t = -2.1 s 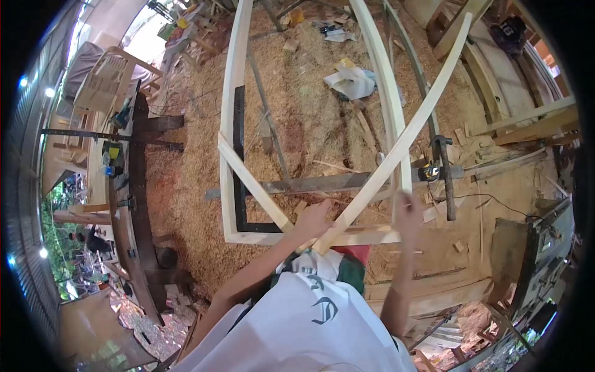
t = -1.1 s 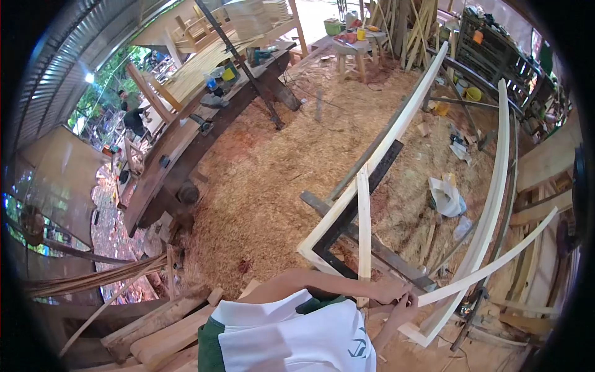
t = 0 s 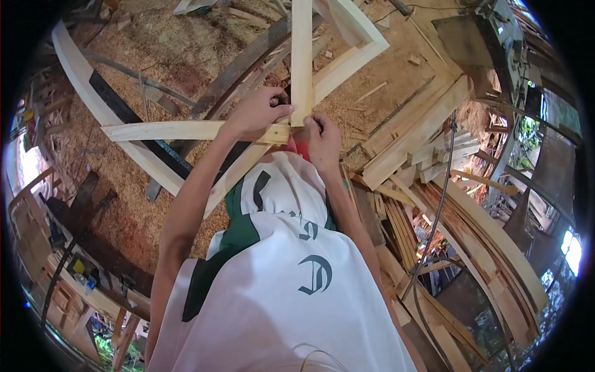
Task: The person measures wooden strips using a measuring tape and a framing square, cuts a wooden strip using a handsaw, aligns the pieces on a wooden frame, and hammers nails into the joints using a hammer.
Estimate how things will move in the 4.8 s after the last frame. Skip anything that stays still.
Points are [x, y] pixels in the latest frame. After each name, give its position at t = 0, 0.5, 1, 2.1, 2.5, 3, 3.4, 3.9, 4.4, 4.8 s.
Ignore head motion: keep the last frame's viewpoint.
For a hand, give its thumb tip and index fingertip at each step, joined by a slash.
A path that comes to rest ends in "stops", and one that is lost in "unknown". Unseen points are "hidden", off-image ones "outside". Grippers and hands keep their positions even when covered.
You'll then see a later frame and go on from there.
claw hammer with wooden handle: outside outside outside outside outside outside [391, 23] [421, 128] [357, 163] [337, 167]
small metal nail: hidden hidden hidden [315, 105] [310, 108] [306, 100] stops
left hand: [289, 110]/[283, 110] [292, 108]/[287, 108] [283, 85]/[278, 81] [310, 99]/[312, 96] [302, 109]/[309, 103] [304, 104]/[308, 101] unknown
right hand: [308, 119]/[308, 120] [308, 118]/[310, 118] [307, 117]/[314, 118] [319, 114]/[321, 109] [314, 116]/[319, 110] outside unknown

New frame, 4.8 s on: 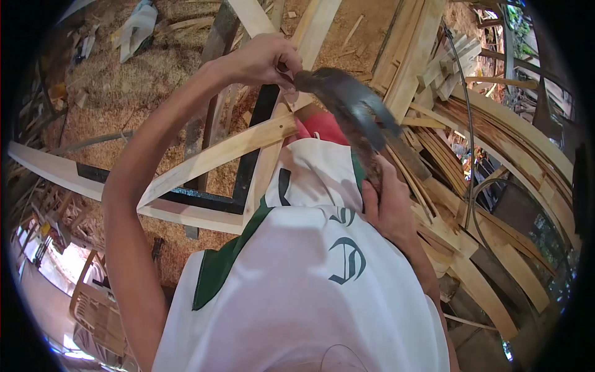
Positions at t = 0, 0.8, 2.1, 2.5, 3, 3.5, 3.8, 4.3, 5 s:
claw hammer with wooden handle: [361, 135] [440, 160] [347, 125] [343, 117] [373, 119] [414, 152] [348, 127] [368, 97] [183, 91]
small metal nail: [288, 79] [294, 94] stops
left hand: [285, 80]/[284, 74] [303, 64]/[301, 60] [303, 23]/[303, 16] [299, 20]/[300, 14] [304, 22]/[306, 12] [303, 22]/[302, 15] [303, 17]/[299, 13] [237, 83]/[230, 84] [201, 162]/[210, 156]
right hand: [362, 183]/[372, 156] [381, 203]/[393, 173] [353, 180]/[362, 156] [359, 167]/[362, 147] [376, 173]/[386, 157] [374, 180]/[385, 163] [350, 160]/[356, 147] [378, 136]/[384, 120] [187, 71]/[164, 71]

